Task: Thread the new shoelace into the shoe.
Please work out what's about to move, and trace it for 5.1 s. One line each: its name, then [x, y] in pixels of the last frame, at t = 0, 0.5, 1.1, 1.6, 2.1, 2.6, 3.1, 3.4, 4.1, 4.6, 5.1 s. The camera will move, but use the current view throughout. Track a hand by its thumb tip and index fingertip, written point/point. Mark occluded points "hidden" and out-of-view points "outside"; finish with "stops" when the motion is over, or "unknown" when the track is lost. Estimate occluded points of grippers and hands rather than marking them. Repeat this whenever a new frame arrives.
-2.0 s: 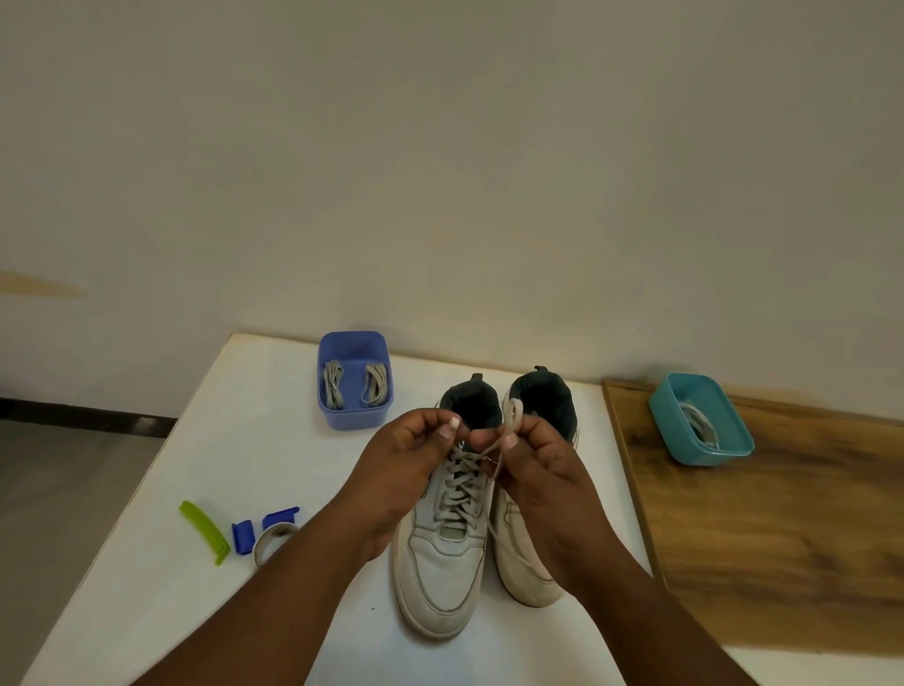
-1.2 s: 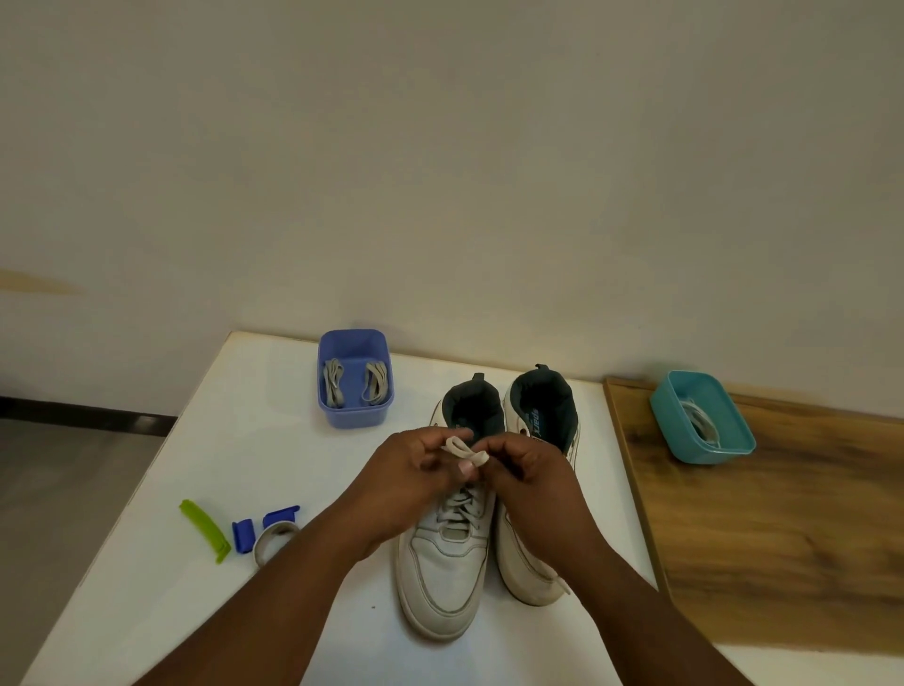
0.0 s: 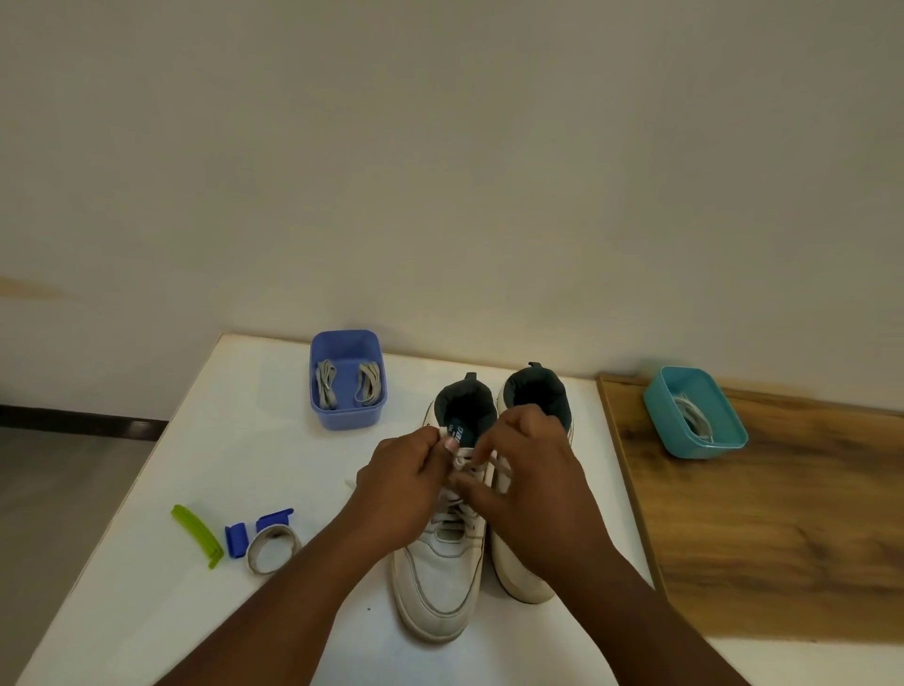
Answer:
left hand: [452, 433]/[451, 460] [423, 425]/[438, 450] [416, 422]/[430, 444] [413, 421]/[429, 430] [400, 402]/[411, 393] [420, 412]/[422, 401] [417, 416]/[417, 405] [425, 413]/[424, 402] [464, 449]/[448, 487] [446, 459]/[438, 433] [454, 451]/[434, 397]
right hand: [452, 475]/[469, 457] [472, 472]/[479, 474] [488, 458]/[490, 471] [475, 500]/[504, 541] [475, 498]/[507, 538] [470, 501]/[504, 543] [490, 509]/[518, 547] [487, 516]/[514, 551] [470, 484]/[478, 496] [474, 479]/[479, 444] [451, 497]/[484, 420]

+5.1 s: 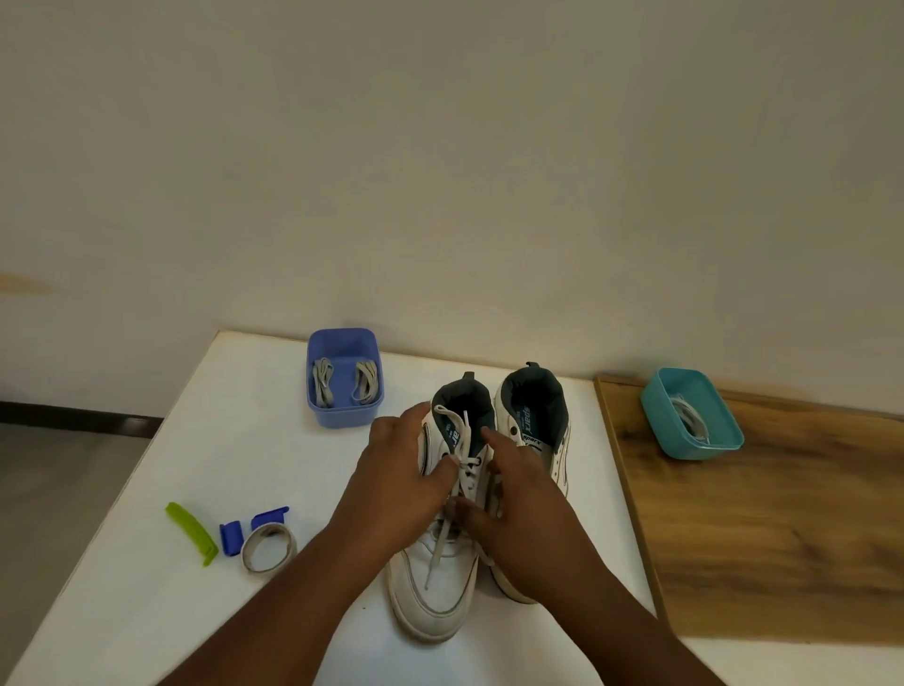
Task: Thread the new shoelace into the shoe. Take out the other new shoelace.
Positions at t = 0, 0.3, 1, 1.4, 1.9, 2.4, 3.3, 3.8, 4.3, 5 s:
white sneaker: [442, 529] [448, 510] [436, 478] stops
white shoelace: [689, 419] [689, 419] [689, 419] [689, 419] [689, 419] [686, 422] [755, 365] hidden outside hidden
left hand: [451, 451]/[431, 396] [451, 472]/[432, 411] [505, 452]/[470, 361] [587, 443]/[542, 331] [740, 406]/[796, 330] [685, 433]/[703, 368] [607, 435]/[595, 365] outside outside unknown
right hand: [448, 497]/[482, 420] [438, 512]/[471, 419] [467, 451]/[512, 366] [529, 444]/[594, 343] [807, 379]/[815, 330] [698, 403]/[698, 372] [805, 297]/[795, 287] unknown

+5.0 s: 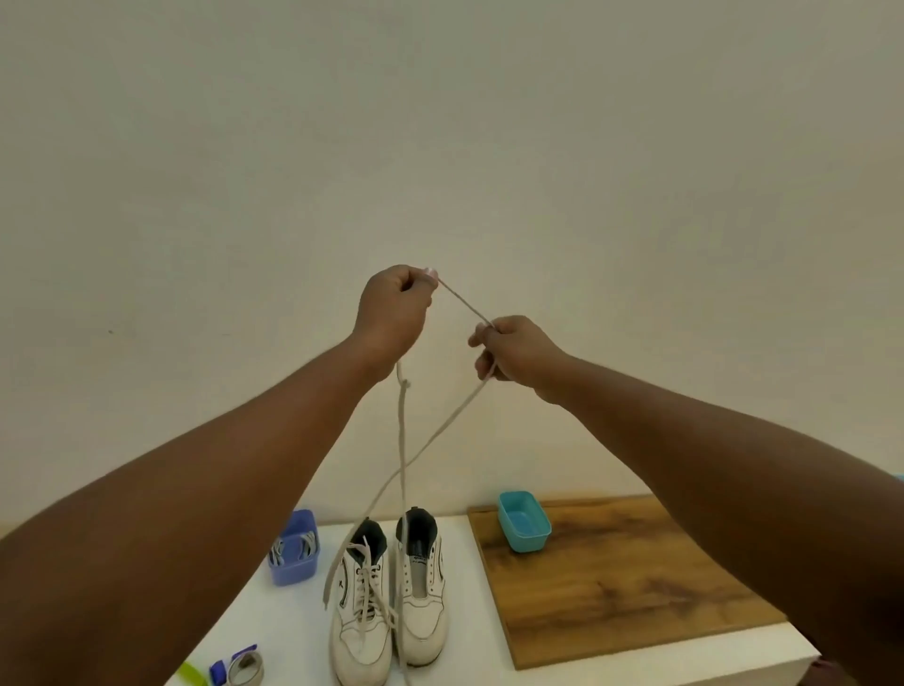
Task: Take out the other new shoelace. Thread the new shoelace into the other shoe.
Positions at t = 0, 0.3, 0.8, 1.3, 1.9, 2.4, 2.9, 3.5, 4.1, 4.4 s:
white shoelace: [463, 301] [467, 317] [459, 308] [510, 267] [498, 547] [450, 559] [480, 561] stops
left hand: [429, 266]/[437, 287] [427, 266]/[437, 288] [445, 323]/[450, 335] [395, 432]/[404, 448] [406, 526]/[414, 534] [401, 564]/[409, 574] [427, 588]/[435, 589] [415, 584]/[421, 567] [422, 587]/[431, 575] [423, 580]/[429, 577]
right hand: [483, 328]/[475, 352] [499, 367]/[496, 381] [481, 295]/[460, 309] [590, 170]/[562, 165] [531, 415]/[520, 406] [466, 551]/[458, 568] [432, 588]/[422, 575] [451, 582]/[447, 585] [443, 586]/[438, 591] [441, 589]/[436, 593]

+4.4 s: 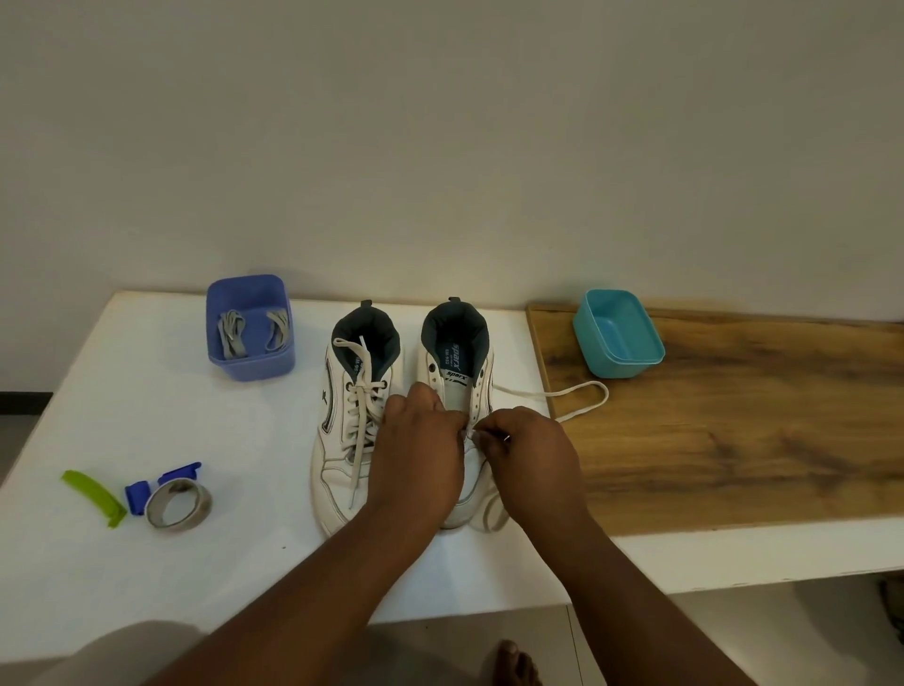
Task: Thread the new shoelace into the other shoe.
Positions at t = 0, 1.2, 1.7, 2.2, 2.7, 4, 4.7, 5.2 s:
white shoelace: [554, 393] [567, 394] [411, 396] [459, 386] [466, 386] [565, 393] [553, 395] [556, 394]
left hand: [458, 416]/[467, 408] [433, 415]/[438, 407] [287, 290]/[312, 291] [420, 346]/[431, 345] [427, 361]/[434, 358] [422, 421]/[426, 416] [422, 421]/[426, 399] [413, 415]/[423, 396]
right hand: [485, 427]/[475, 430] [455, 444]/[461, 414] [452, 443]/[458, 407] [495, 355]/[447, 373] [449, 395]/[433, 368] [453, 427]/[446, 424] [443, 432]/[430, 429] [421, 428]/[432, 407]

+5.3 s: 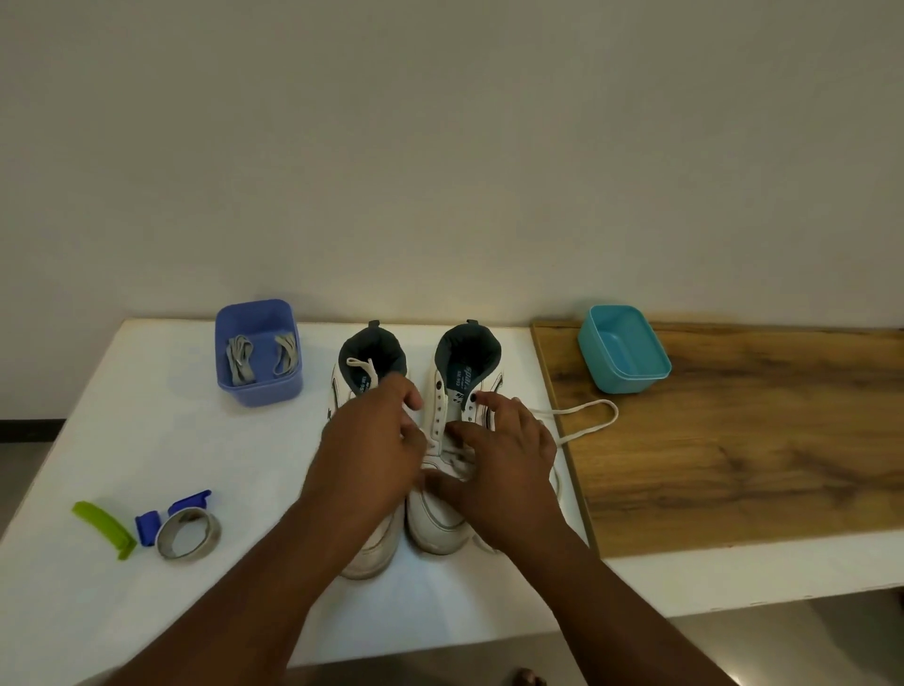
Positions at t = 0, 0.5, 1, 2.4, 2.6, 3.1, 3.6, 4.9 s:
white shoelace: [565, 412] [419, 443] [571, 411] [526, 424] [558, 439] [567, 586] [530, 438] [572, 239]
left hand: [411, 420]/[418, 402] [398, 358]/[383, 348] [430, 413]/[426, 423] [334, 331]/[345, 295] [317, 278]/[340, 257] [533, 144]/[494, 13] [555, 237]/[581, 221] [495, 398]/[508, 413]
right hand: [416, 465]/[443, 429] [422, 471]/[453, 427] [421, 465]/[452, 422] [598, 370]/[586, 384] [708, 240]/[689, 258] [560, 255]/[526, 244] [586, 270]/[551, 290] unknown

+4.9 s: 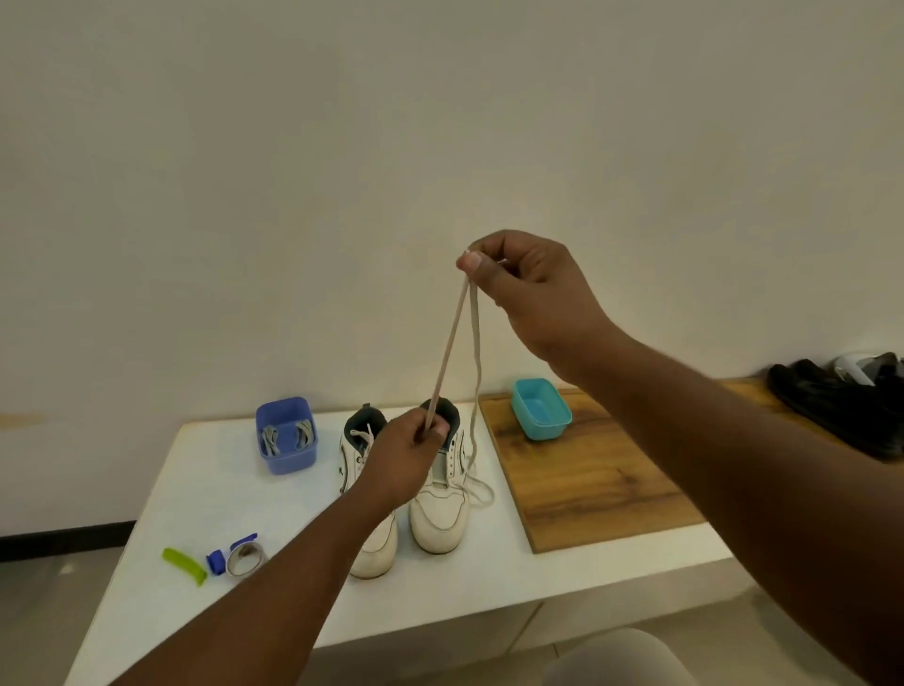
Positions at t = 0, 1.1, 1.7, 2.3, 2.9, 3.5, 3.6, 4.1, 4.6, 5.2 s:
white shoelace: [452, 344] [463, 331] [470, 315] [486, 308] [486, 292] [474, 257] [466, 252] [476, 247] [465, 214] [519, 283]
left hand: [440, 425]/[447, 433] [402, 466]/[407, 472] [398, 462]/[406, 467] [415, 466]/[412, 471] [413, 470]/[420, 472] [408, 466]/[411, 475] [405, 461]/[407, 472] [428, 479]/[422, 479] [450, 318]/[458, 330] [387, 166]/[419, 151]
right hand: [471, 255]/[465, 266] [513, 211]/[502, 226] [532, 187]/[517, 199] [561, 154]/[545, 166] [586, 101]/[566, 111] [563, 9]/[537, 33] outside/[536, 24] outside outside outside

